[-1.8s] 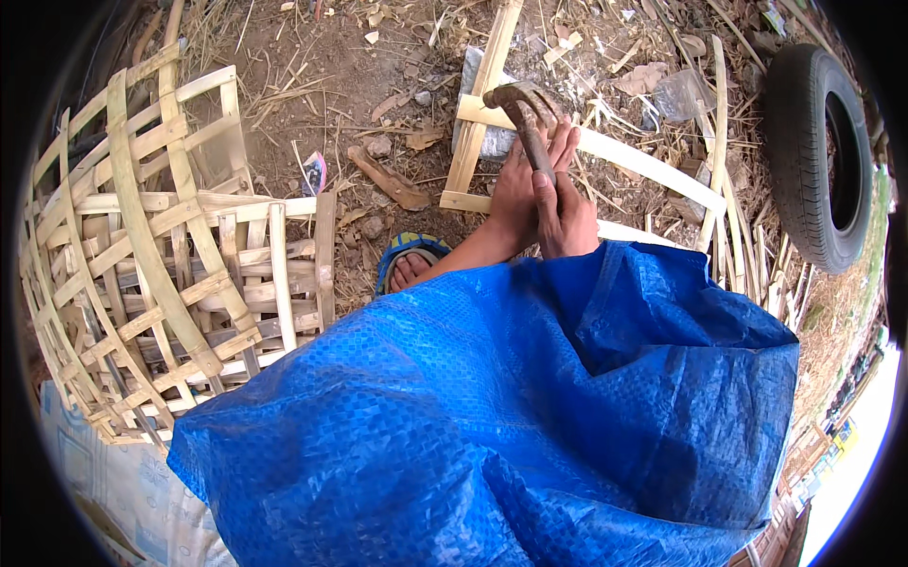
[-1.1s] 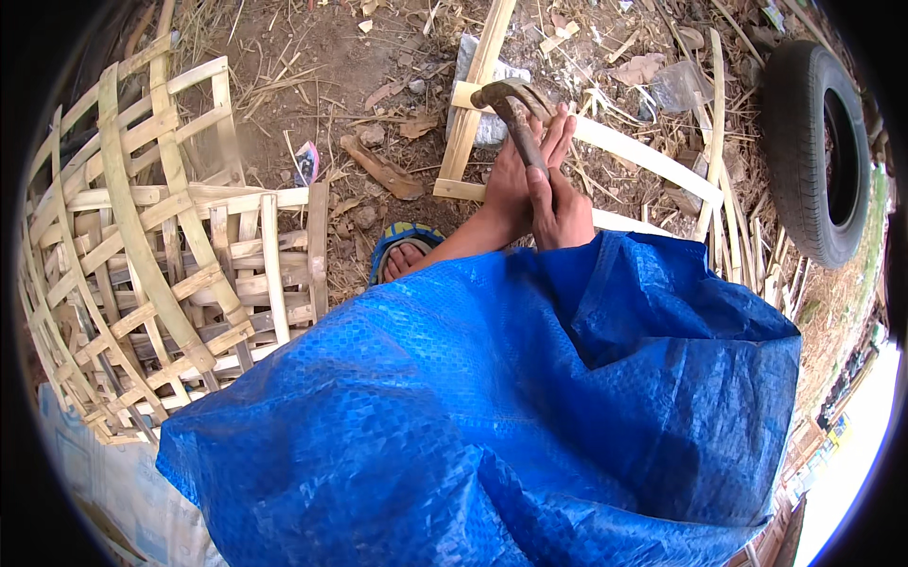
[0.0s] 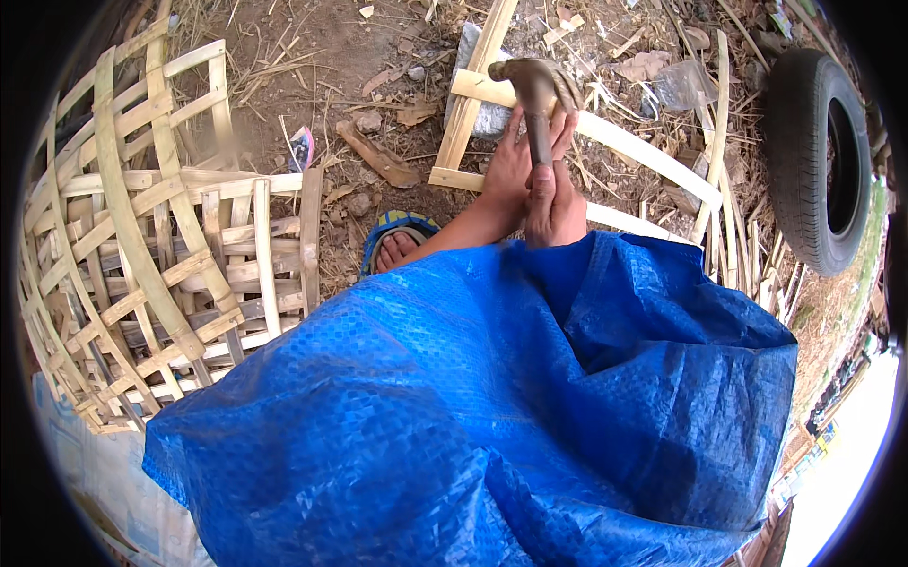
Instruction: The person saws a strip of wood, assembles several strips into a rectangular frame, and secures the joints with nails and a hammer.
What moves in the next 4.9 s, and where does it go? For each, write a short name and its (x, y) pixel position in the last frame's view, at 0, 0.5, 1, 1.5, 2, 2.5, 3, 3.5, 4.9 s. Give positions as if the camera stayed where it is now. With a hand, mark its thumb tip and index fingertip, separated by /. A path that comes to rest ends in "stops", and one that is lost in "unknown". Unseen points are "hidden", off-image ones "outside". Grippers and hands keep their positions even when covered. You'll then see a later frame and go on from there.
claw hammer: (538, 128) (528, 125) (537, 129) (537, 124) (522, 122) (574, 124) (597, 122) (583, 47) (556, 56)
bamboo strip frame: (590, 125) (590, 127) (592, 126) (592, 125) (590, 124) (596, 128) (606, 137) (602, 133) (611, 140)
left hand: (561, 159)/(578, 111) (562, 164)/(575, 112) (565, 163)/(579, 114) (562, 168)/(581, 114) (562, 161)/(577, 113) (567, 197)/(577, 118) (571, 202)/(582, 113) (566, 218)/(583, 119) (572, 218)/(572, 113)
right hand: (544, 162)/(534, 180) (551, 161)/(539, 174) (551, 165)/(535, 183) (548, 161)/(537, 175) (540, 163)/(539, 167) (586, 152)/(561, 186) (607, 131)/(626, 104) (598, 52)/(615, 23) (557, 32)/(553, 13)

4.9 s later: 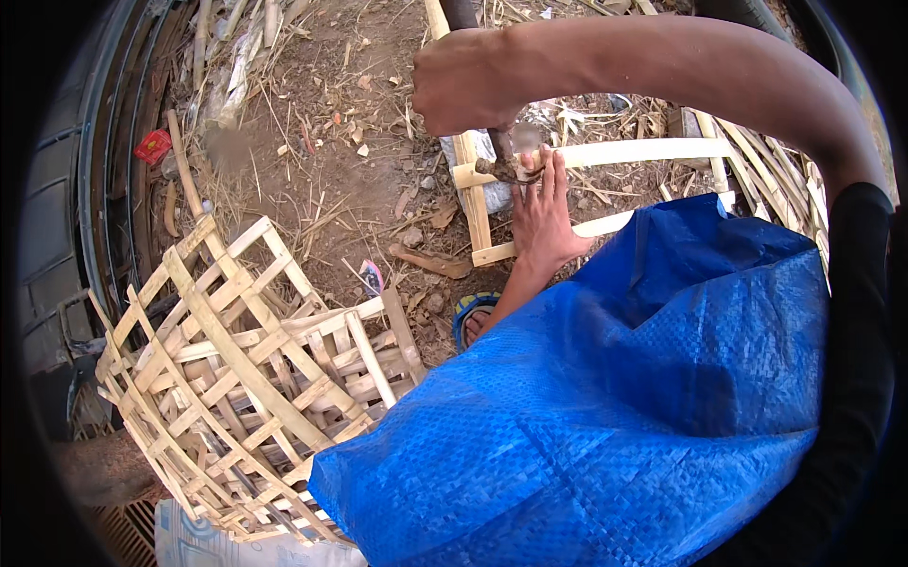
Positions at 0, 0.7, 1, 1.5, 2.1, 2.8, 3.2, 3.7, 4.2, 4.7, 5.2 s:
claw hammer: (497, 130) (501, 136) (520, 141) (531, 177) (529, 191) (533, 186) (546, 179) (524, 193) (541, 186) (533, 190) (552, 171)
bamboo strip frame: (593, 153) (588, 153) (585, 154) (583, 153) (583, 154) (583, 154) (588, 155) (579, 157) (586, 159) (573, 158) (583, 157)
left hand: (602, 235)/(550, 152) (604, 233)/(551, 151) (609, 234)/(556, 153) (585, 208)/(554, 151) (572, 198)/(558, 150) (570, 202)/(557, 152) (579, 202)/(562, 150) (567, 198)/(554, 150) (572, 199)/(555, 152) (578, 212)/(557, 164) (584, 218)/(563, 164)
right hand: (485, 111)/(471, 100) (503, 124)/(498, 105) (542, 138)/(557, 116) (553, 198)/(562, 207) (550, 208)/(557, 216) (553, 210)/(557, 223) (557, 208)/(562, 213) (549, 210)/(556, 217) (544, 210)/(551, 207) (555, 217)/(562, 236) (562, 203)/(564, 225)

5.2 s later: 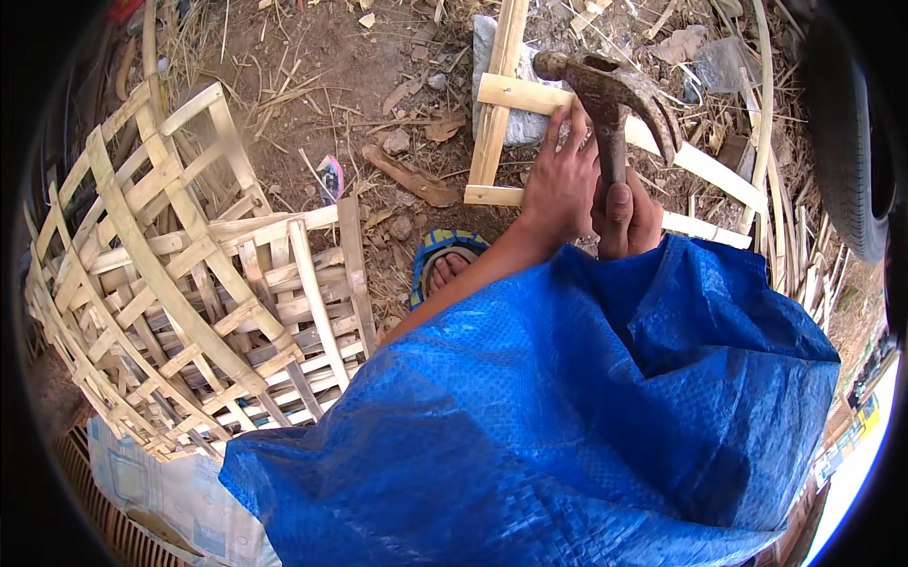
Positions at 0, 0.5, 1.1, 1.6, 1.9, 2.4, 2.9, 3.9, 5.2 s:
claw hammer: (611, 139) (569, 135) (567, 129) (589, 121) (623, 123) (631, 137) (634, 169) (650, 123) (660, 135)
bamboo strip frame: (634, 132) (637, 130) (632, 129) (628, 128) (637, 131) (609, 190) (616, 172) (636, 139) (636, 135)
left hand: (604, 194)/(609, 128) (611, 184)/(612, 116) (611, 185)/(608, 114) (609, 186)/(611, 116) (563, 230)/(556, 180) (511, 260)/(456, 178) (465, 185)/(446, 175) (488, 205)/(454, 184) (492, 198)/(473, 200)
right hand: (613, 185)/(593, 201) (591, 176)/(593, 173) (593, 166)/(591, 183) (602, 155)/(616, 167) (631, 153)/(638, 173) (621, 170)/(637, 192) (627, 193)/(664, 183) (637, 161)/(670, 150) (640, 158)/(671, 149)

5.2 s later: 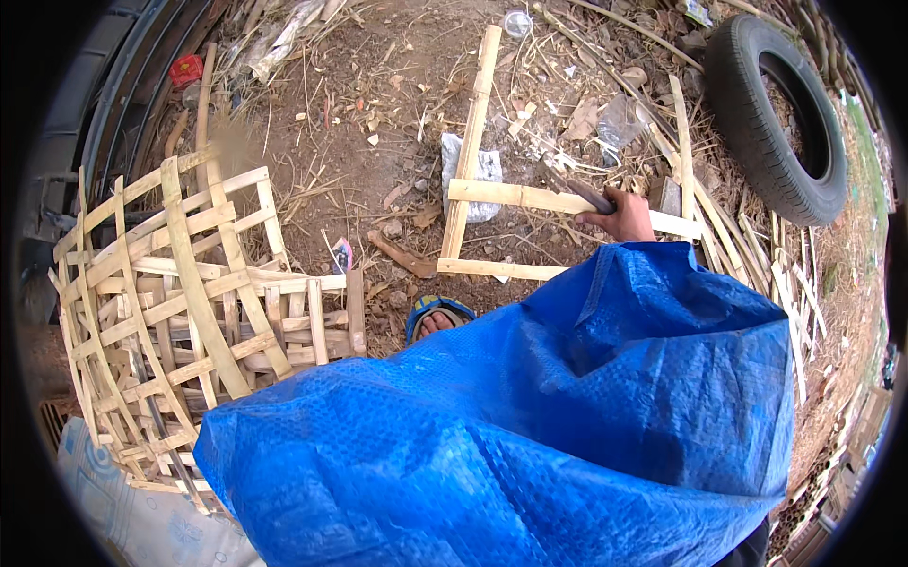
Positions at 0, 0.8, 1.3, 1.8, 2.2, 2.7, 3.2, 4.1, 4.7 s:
claw hammer: (593, 198) (589, 196) (588, 197) (589, 196) (587, 196) (579, 199) (590, 209) (600, 189) (586, 181)
left hand: (466, 267)/(454, 274) (425, 275)/(422, 287) (419, 276)/(417, 288) (410, 283)/(410, 296) (397, 285)/(399, 299) (419, 239)/(413, 258) (458, 226)/(435, 218) (474, 210)/(461, 230) (464, 213)/(454, 236)
right hand: (580, 220)/(606, 208) (581, 218)/(600, 207) (579, 218)/(600, 208) (576, 218)/(599, 207) (577, 218)/(599, 204) (580, 221)/(603, 211) (584, 226)/(609, 218) (590, 209)/(611, 214) (579, 201)/(602, 205)

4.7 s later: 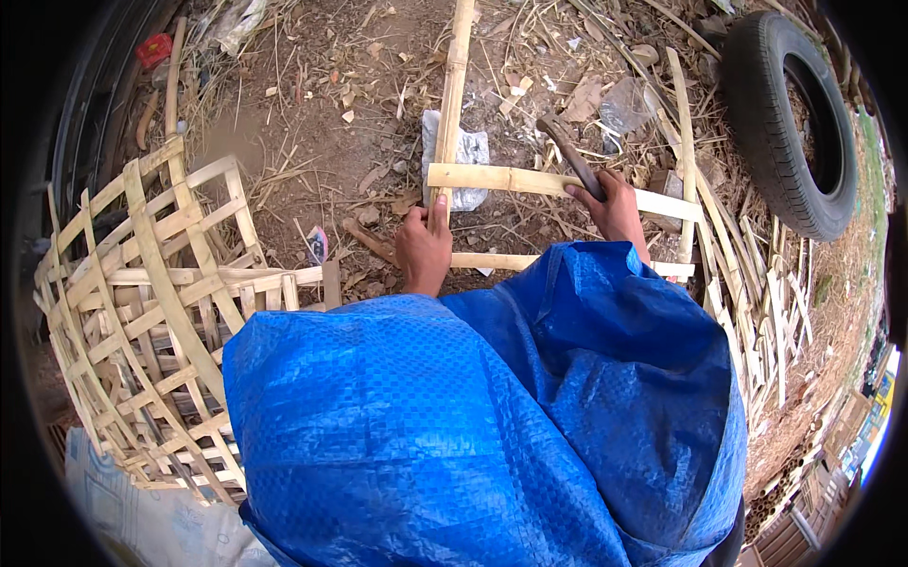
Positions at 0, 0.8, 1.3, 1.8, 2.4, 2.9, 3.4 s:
claw hammer: (579, 167) (498, 187) (499, 187) (502, 195) (531, 187) (513, 190) (524, 193)
left hand: (443, 200)/(433, 222) (444, 196)/(448, 232) (452, 196)/(434, 165) stops
right hand: (570, 189)/(594, 193) (504, 217)/(513, 226) (507, 211)/(509, 226) (506, 222)/(520, 223) (529, 222)/(533, 213) (517, 211)/(520, 215) (515, 222)/(523, 215)

